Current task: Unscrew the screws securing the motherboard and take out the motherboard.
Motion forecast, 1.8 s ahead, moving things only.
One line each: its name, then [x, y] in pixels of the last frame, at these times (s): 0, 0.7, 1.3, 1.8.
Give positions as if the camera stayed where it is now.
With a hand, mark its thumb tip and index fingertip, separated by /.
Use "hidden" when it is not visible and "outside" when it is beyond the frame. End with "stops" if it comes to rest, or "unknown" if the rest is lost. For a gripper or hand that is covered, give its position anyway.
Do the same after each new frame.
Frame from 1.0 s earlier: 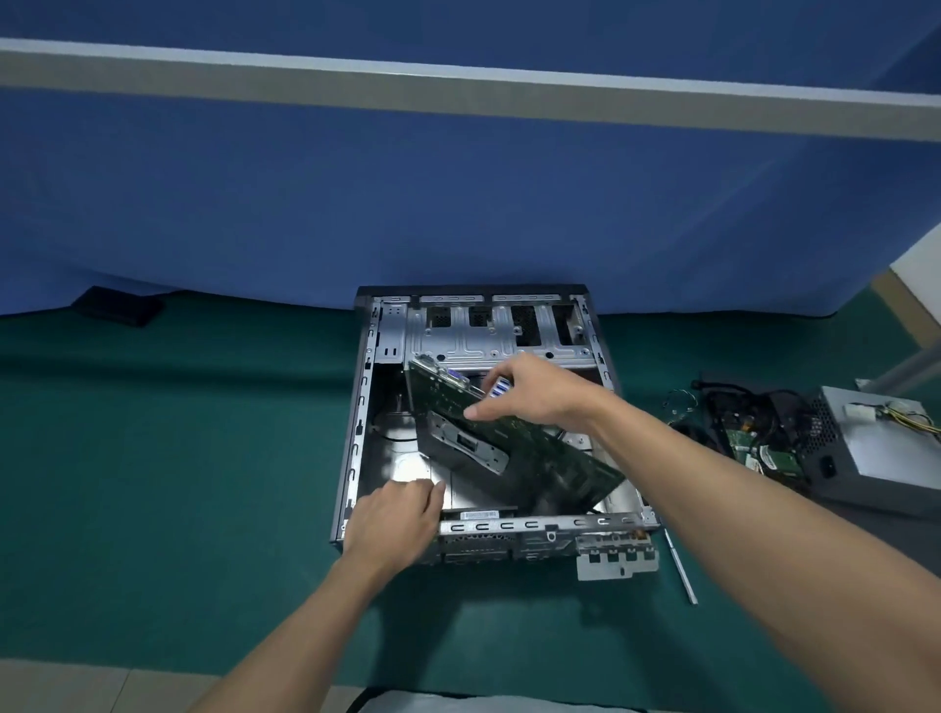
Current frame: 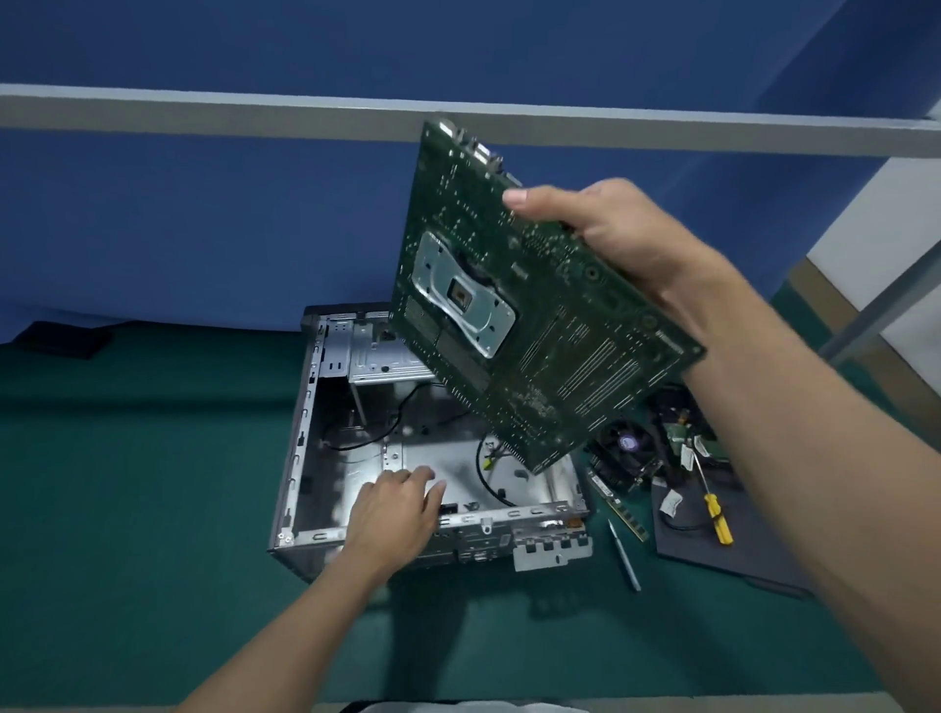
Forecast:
green motherboard: [526, 301] [728, 328] [759, 417] [795, 432]
left hand: [439, 476]/[430, 474] [492, 439]/[484, 418] [537, 474]/[538, 484] [535, 482]/[539, 493]
right hand: [511, 208]/[548, 259] [721, 354]/[742, 354] [738, 481]/[759, 448] [749, 481]/[765, 463]

